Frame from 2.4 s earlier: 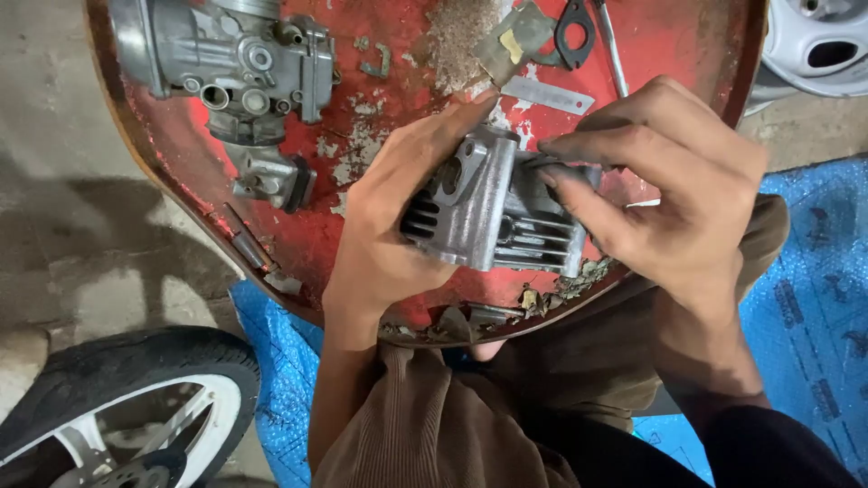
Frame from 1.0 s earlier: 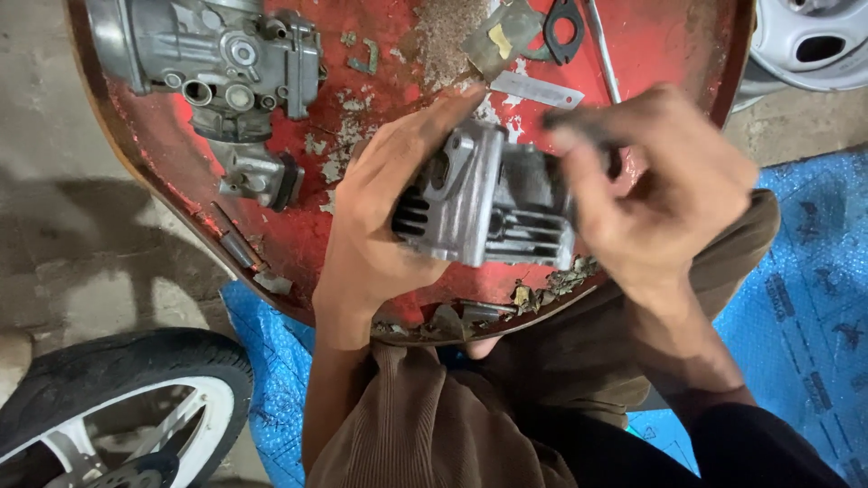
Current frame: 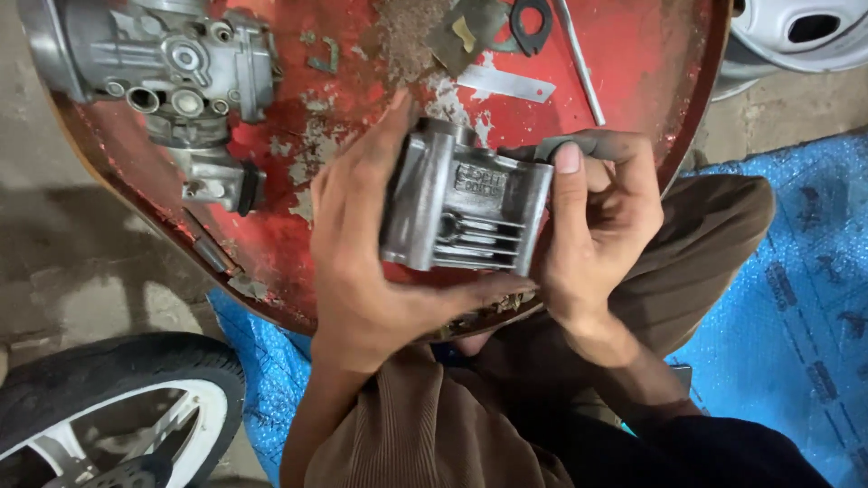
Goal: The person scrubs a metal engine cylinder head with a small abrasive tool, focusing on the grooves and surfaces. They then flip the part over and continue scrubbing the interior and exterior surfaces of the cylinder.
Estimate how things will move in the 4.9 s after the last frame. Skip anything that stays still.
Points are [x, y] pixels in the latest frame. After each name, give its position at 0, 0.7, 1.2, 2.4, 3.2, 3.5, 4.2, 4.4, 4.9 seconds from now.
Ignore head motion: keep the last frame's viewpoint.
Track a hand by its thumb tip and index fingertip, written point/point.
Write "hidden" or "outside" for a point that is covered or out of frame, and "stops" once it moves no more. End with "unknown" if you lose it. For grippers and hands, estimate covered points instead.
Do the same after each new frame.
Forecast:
finned metal cylinder head: [468, 201] [442, 238] [437, 250] [428, 236] stops
flat metal scraper blade: [506, 84] [506, 84] [506, 84] [506, 84] [495, 91] [549, 96] [565, 167] [555, 170] [554, 168]
small dark sandpaper piece: [564, 148] [541, 239] [556, 198] [547, 212] [547, 212] [547, 212] hidden hidden hidden
left hand: [534, 283]/[401, 115] [448, 222]/[499, 159] [446, 224]/[493, 170] [436, 192]/[481, 148] [441, 197]/[484, 153] [441, 196]/[488, 147] [447, 192]/[481, 142] [443, 194]/[481, 140] [445, 198]/[488, 147]
right hand: [567, 157]/[571, 156] [551, 242]/[560, 240] [557, 182]/[564, 165] [611, 207]/[615, 189] [517, 105]/[529, 59] [550, 124]/[553, 105] [585, 134]/[539, 110] [579, 136]/[530, 105] [539, 203]/[546, 94]

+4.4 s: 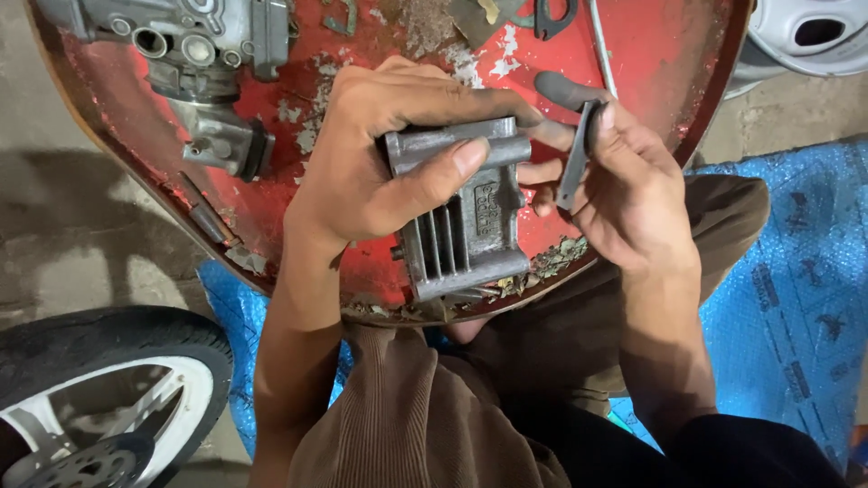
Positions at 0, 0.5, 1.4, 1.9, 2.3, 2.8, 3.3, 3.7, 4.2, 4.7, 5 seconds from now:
finned metal cylinder head: [457, 210] [459, 211] [459, 210] [456, 212] [456, 208] [456, 208] [457, 209] [455, 196] [449, 169] stops
flat metal scraper blade: [576, 155] [577, 152] [590, 158] [582, 156] [582, 160] [597, 182] [595, 188] [592, 182] [546, 186] [544, 187] [538, 181]
left hand: [474, 166]/[516, 111] [475, 170]/[524, 118] [473, 170]/[526, 117] [472, 172]/[525, 120] [471, 166]/[521, 119] [471, 170]/[522, 118] [473, 168]/[526, 120] [463, 144]/[517, 101] [450, 104]/[502, 80] [450, 107]/[495, 81] [448, 106]/[494, 72]
right hand: [606, 120]/[555, 87] [558, 188]/[573, 75] [641, 118]/[576, 108] [582, 150]/[572, 136] [600, 159]/[606, 156] [609, 190]/[616, 152] [608, 199]/[621, 176] [598, 172]/[591, 165] [532, 182]/[557, 175] [534, 184]/[541, 167] [532, 183]/[538, 164]

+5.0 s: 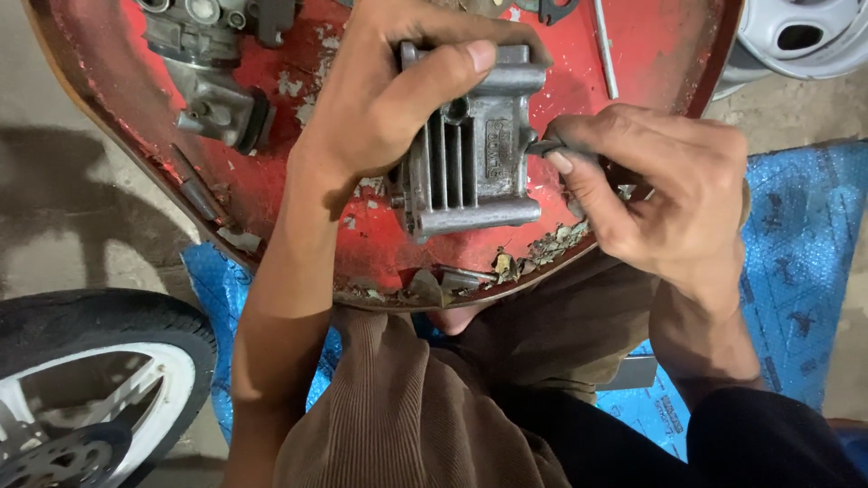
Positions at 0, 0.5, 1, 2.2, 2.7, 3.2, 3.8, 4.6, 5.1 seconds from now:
flat metal scraper blade: [564, 150] [567, 148] [564, 149] [569, 150] [560, 142] [562, 143] [571, 142] [571, 175] [552, 183]
left hand: [479, 67]/[524, 38] [480, 64]/[522, 38] [484, 62]/[522, 32] [477, 53]/[517, 31] [474, 55]/[516, 25] [472, 53]/[507, 39] [476, 50]/[470, 50] [479, 67]/[515, 43] [477, 73]/[515, 46]
right hand: [550, 158]/[558, 139] [553, 147]/[559, 136] [562, 151]/[556, 142] [559, 151]/[551, 133] [559, 141]/[552, 127] [561, 137]/[554, 137] [558, 146]/[553, 132] [550, 178]/[554, 148] [540, 192]/[552, 178]

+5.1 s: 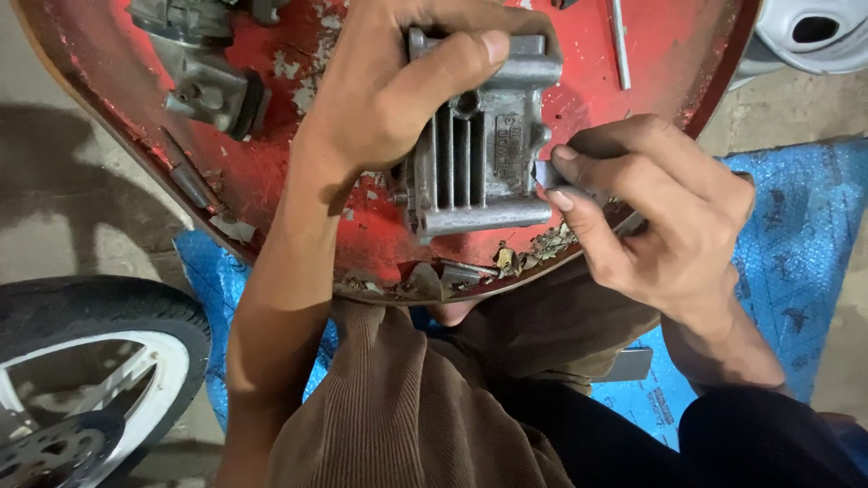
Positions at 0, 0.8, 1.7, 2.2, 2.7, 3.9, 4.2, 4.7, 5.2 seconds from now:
flat metal scraper blade: [564, 176] [565, 172] [587, 164] [589, 155] [587, 157] [574, 154] [571, 152] [576, 149] [577, 162]
right hand: [550, 186]/[564, 171] [547, 170]/[562, 171] [582, 157]/[587, 150] [572, 153]/[584, 146] [571, 154]/[579, 138] [578, 156]/[563, 135] [578, 156]/[564, 135] [556, 153]/[562, 143] [571, 161]/[566, 154]

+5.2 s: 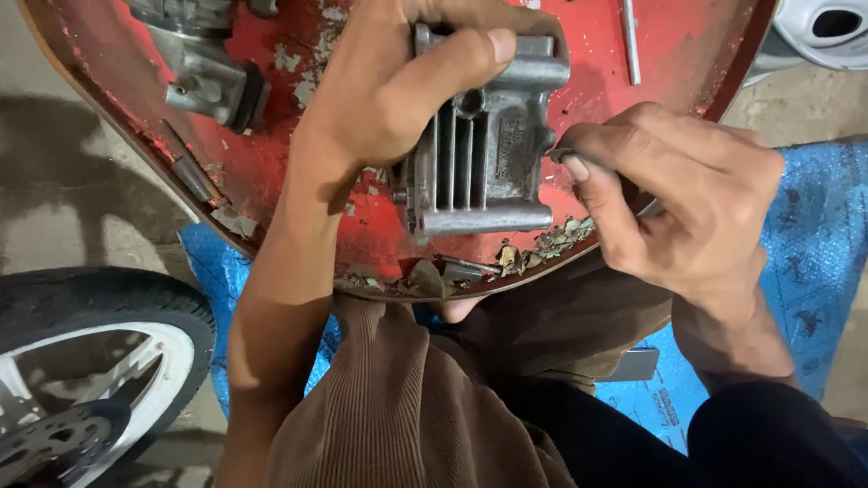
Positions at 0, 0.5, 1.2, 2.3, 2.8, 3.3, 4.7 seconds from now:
finned metal cylinder head: [483, 134] [490, 147] [491, 143] [489, 151] [496, 155] [494, 158] [492, 146]
flat metal scraper blade: [583, 159] [587, 162] [585, 160] [591, 167] [587, 176] [581, 176] [589, 171]
left hand: [493, 55]/[533, 32] [508, 68]/[541, 39] [504, 69]/[545, 40] [506, 78]/[546, 47] [513, 84]/[551, 54] [510, 89]/[546, 58] [504, 75]/[541, 46]
right hand: [577, 158]/[571, 151] [575, 165]/[571, 161] [576, 155]/[574, 158] [571, 169]/[575, 170] [568, 178]/[575, 173] [567, 174]/[573, 174] [574, 165]/[575, 168]

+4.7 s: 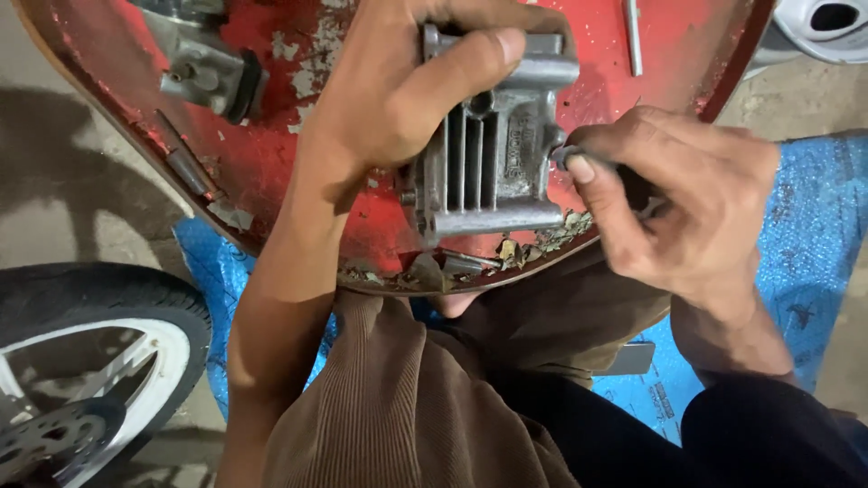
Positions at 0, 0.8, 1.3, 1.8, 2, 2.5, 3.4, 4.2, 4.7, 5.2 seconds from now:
finned metal cylinder head: [492, 133] [489, 122] [488, 123] [492, 119] [496, 118] [494, 123] [493, 118] [492, 135] [491, 134] [509, 112]
flat metal scraper blade: [591, 159] [591, 143] [587, 143] [584, 133] [585, 131] [587, 133] [588, 133] [587, 154] [588, 156] [600, 142]
left hand: [505, 57]/[543, 27] [500, 37]/[534, 6] [492, 33]/[501, 16] [494, 27]/[490, 32] [491, 31]/[487, 28] [499, 31]/[492, 34] [492, 24]/[488, 11] [502, 57]/[541, 29] [504, 57]/[547, 34] [520, 36]/[564, 7]
right hand: [576, 152]/[577, 155] [584, 141]/[582, 130] [579, 138]/[580, 127] [573, 125]/[574, 125] [578, 123]/[579, 127] [567, 134]/[575, 131] [579, 125]/[575, 121] [564, 162]/[579, 156] [568, 163]/[572, 157] [590, 144]/[583, 129]

